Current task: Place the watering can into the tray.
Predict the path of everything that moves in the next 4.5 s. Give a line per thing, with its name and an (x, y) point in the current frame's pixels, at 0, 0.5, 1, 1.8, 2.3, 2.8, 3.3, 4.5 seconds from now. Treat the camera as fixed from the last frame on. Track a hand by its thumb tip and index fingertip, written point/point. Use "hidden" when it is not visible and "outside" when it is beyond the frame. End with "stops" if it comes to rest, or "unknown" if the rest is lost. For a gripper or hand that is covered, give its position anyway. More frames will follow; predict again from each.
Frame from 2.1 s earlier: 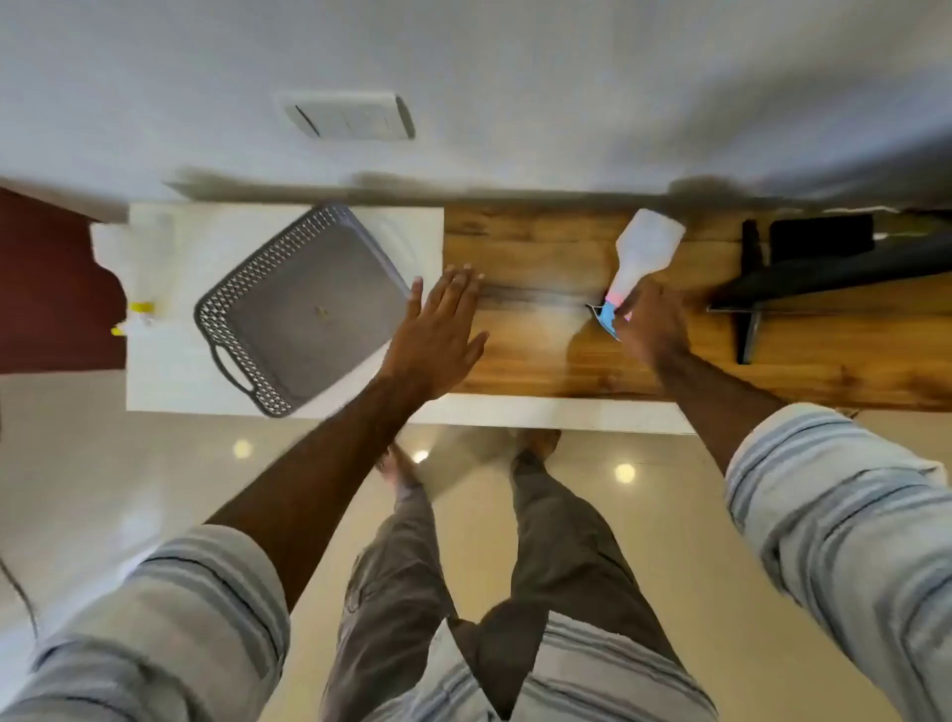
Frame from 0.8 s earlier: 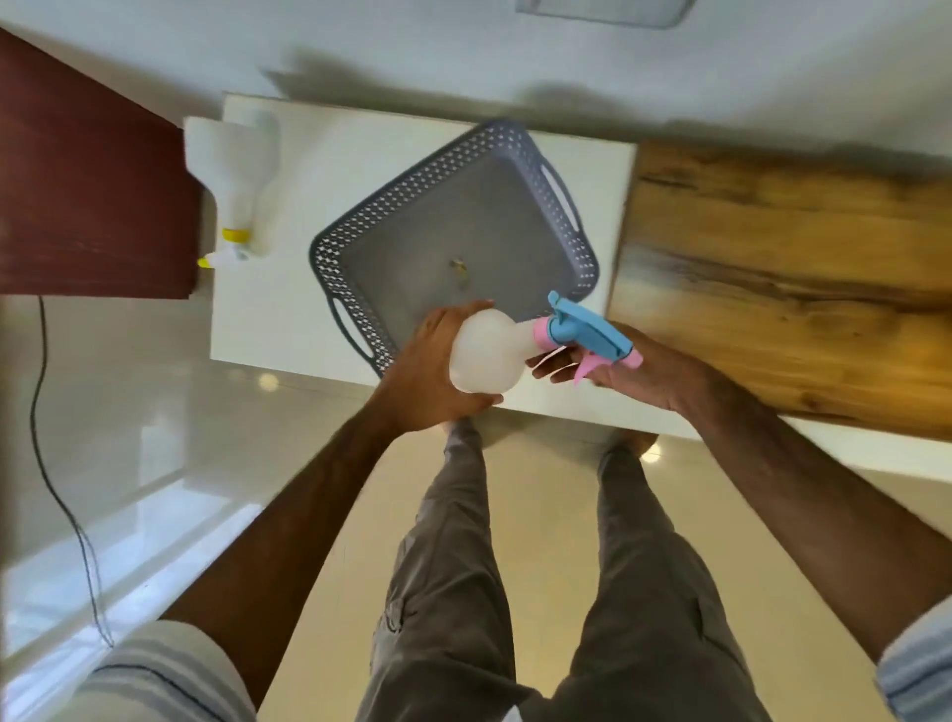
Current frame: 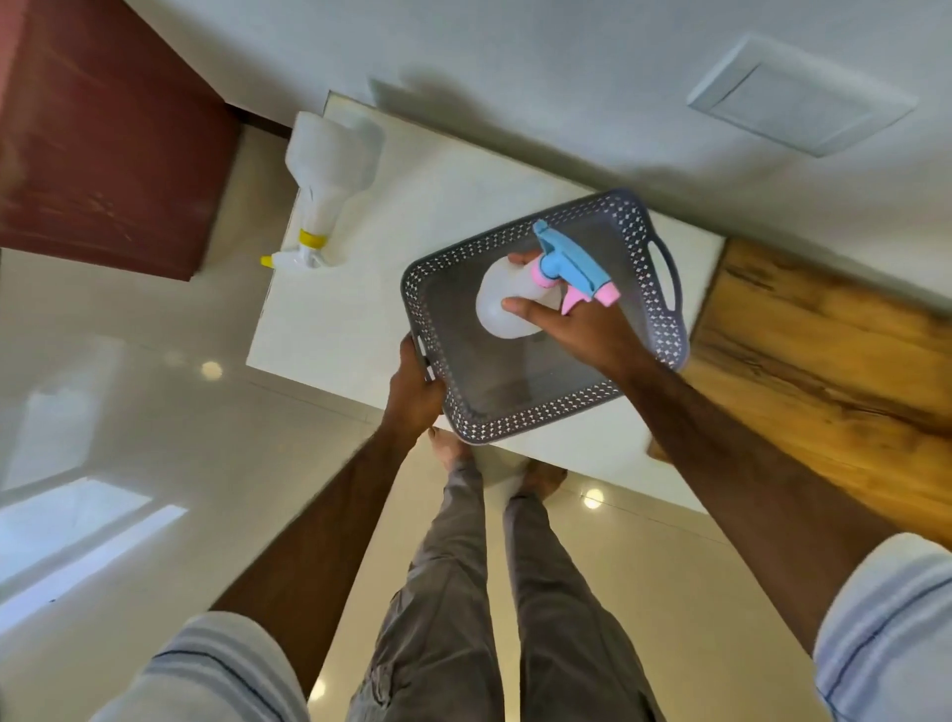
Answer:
spray bottle with blue head and pink collar: (531, 286) (493, 260) (472, 254) stops
gray perforated plastic tray: (543, 317) (516, 323) stops
spray bottle with yellow collar and nozzle: (318, 185) (318, 185) (318, 185) (319, 185) (325, 138) (600, 172) (558, 277) (562, 352)
left hand: (473, 366)/(425, 329) (428, 305)/(416, 251) (429, 309)/(422, 255) (339, 257)/(299, 240) (317, 203)/(342, 219) (575, 292)/(601, 297) (401, 289)/(385, 250) (409, 573)/(329, 503)
right hand: (511, 305)/(523, 263) (469, 277)/(487, 240) (438, 267)/(485, 228) (511, 323)/(528, 275) (547, 275)/(548, 248) (535, 197)/(558, 124) (540, 295)/(549, 255) (519, 564)/(537, 461)

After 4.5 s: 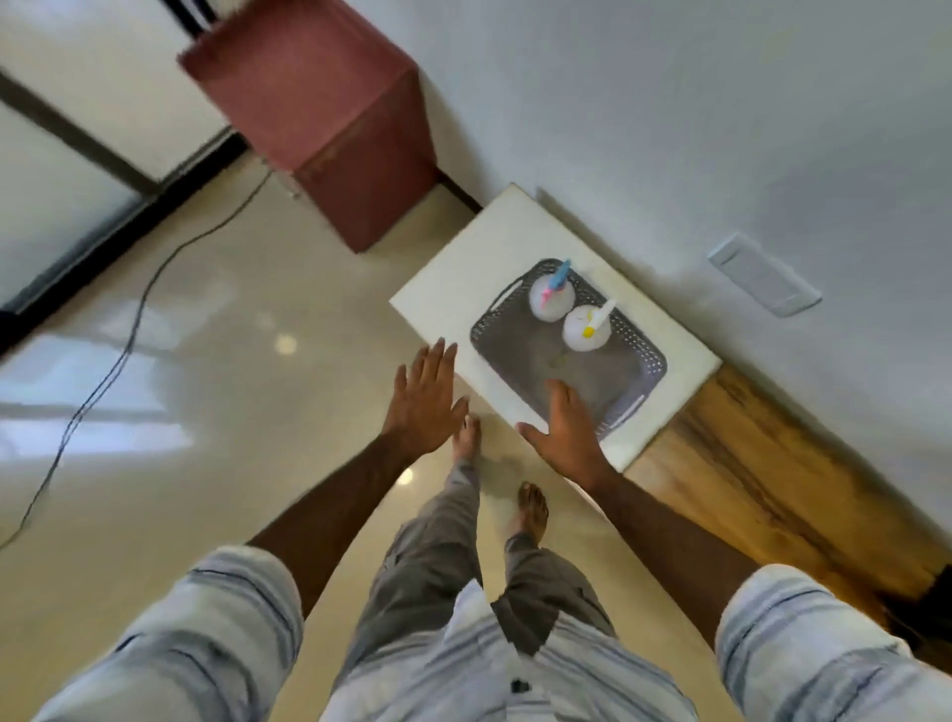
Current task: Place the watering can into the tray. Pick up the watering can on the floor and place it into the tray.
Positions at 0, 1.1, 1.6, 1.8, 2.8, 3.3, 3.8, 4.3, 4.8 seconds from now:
left hand: (468, 393)/(448, 342) outside outside outside outside outside outside outside outside
right hand: (520, 428)/(551, 387) outside outside outside outside outside outside outside outside

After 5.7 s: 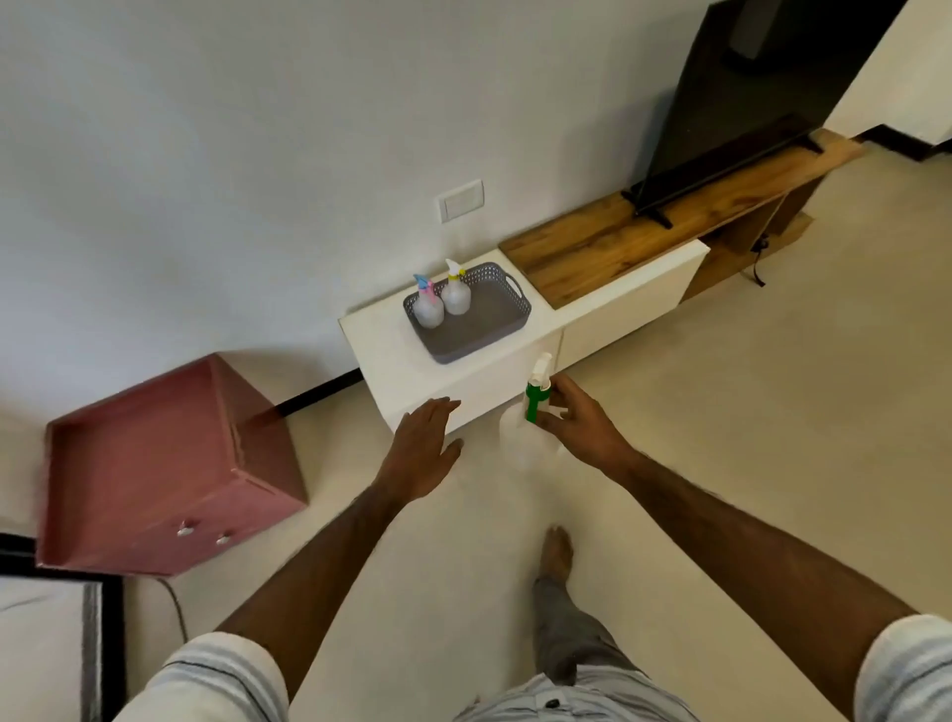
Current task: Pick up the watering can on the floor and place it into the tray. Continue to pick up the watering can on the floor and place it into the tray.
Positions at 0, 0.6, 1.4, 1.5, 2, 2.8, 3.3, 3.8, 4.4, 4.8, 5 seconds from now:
spray bottle with green collar and trigger: (530, 420) (521, 260) (484, 275) stops
left hand: (459, 439)/(454, 402) (457, 300)/(446, 285) (433, 321)/(417, 316) (434, 321)/(418, 316) (437, 300)/(413, 293) (444, 427)/(394, 467) outside outside outside outside outside
right hand: (528, 413)/(533, 393) (521, 246)/(518, 237) (492, 271)/(481, 262) (493, 274)/(483, 264) (505, 247)/(490, 232) (441, 411)/(380, 416) outside outside outside outside outside

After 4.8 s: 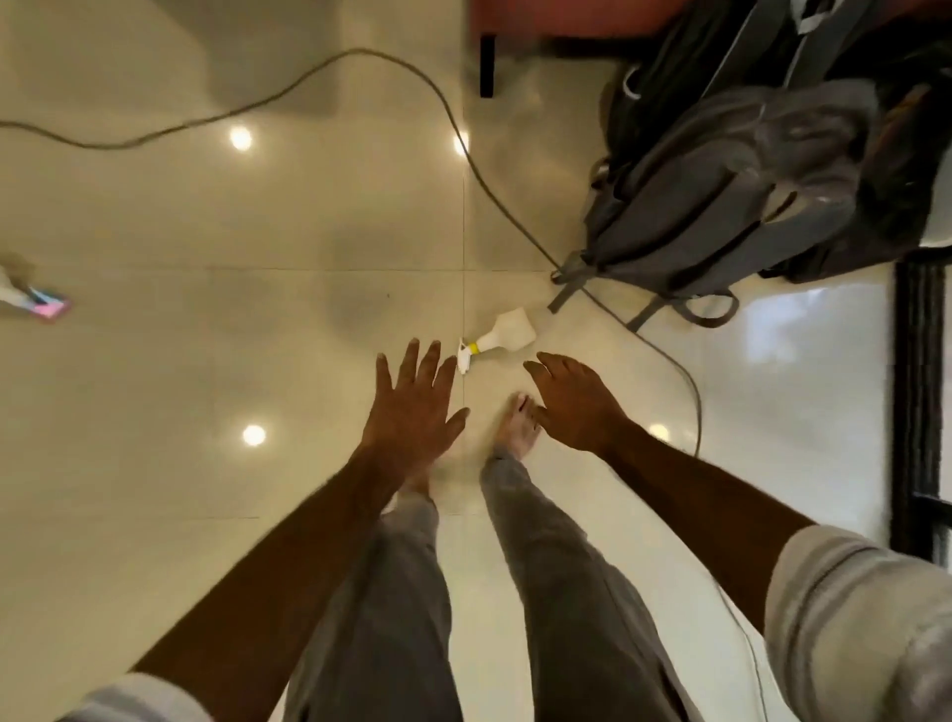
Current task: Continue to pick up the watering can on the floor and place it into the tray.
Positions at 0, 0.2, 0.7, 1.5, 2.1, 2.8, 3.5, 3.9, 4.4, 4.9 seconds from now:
spray bottle with yellow collar and white nozzle: (501, 336) (501, 336) (497, 340) (639, 503) outside hidden outside outside outside outside
left hand: (468, 405)/(451, 352) (465, 360)/(447, 325) (462, 353)/(450, 329) (750, 451)/(752, 425) outside outside outside outside outside outside
right hand: (533, 407)/(533, 361) (528, 367)/(523, 327) (514, 358)/(504, 326) (627, 565)/(650, 449) unknown

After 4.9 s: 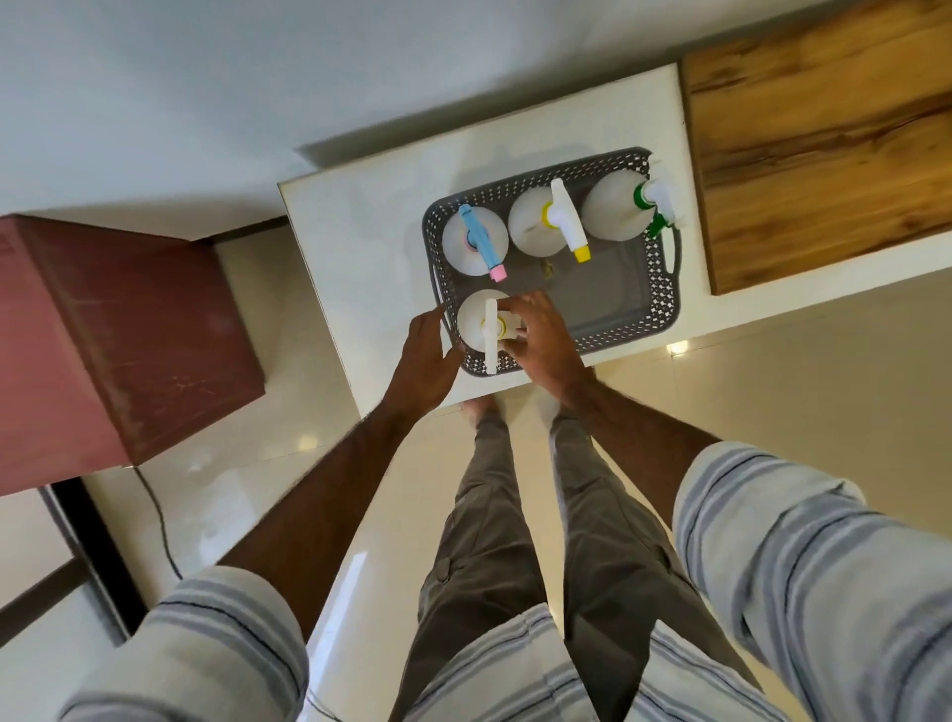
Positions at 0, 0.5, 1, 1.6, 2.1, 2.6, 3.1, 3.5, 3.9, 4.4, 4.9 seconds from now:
left hand: (463, 344)/(443, 306) (576, 413)/(609, 343) outside/(923, 699) outside outside outside outside outside outside outside outside
right hand: (506, 350)/(499, 311) (621, 434)/(680, 367) outside outside outside outside outside outside outside outside outside

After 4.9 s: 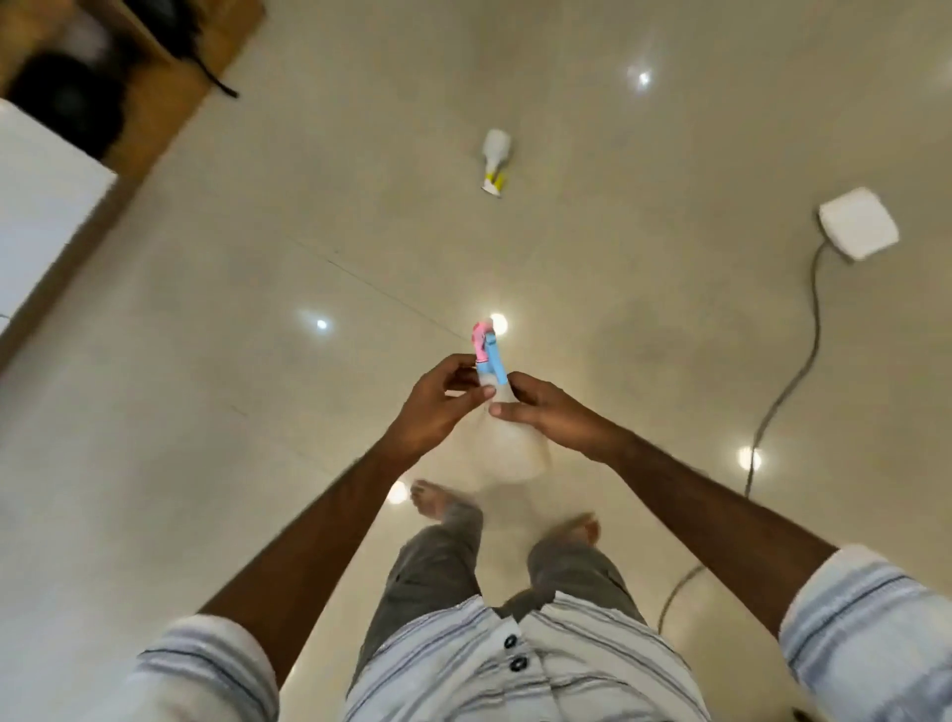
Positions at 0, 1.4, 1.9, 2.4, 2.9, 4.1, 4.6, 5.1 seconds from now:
spray bottle with pink head and blue trigger: (504, 417) outside outside outside outside outside hidden hidden
left hand: (494, 393)/(492, 369) outside outside outside outside outside outside outside
right hand: (490, 406)/(490, 392) outside outside outside outside outside outside outside/(27, 201)

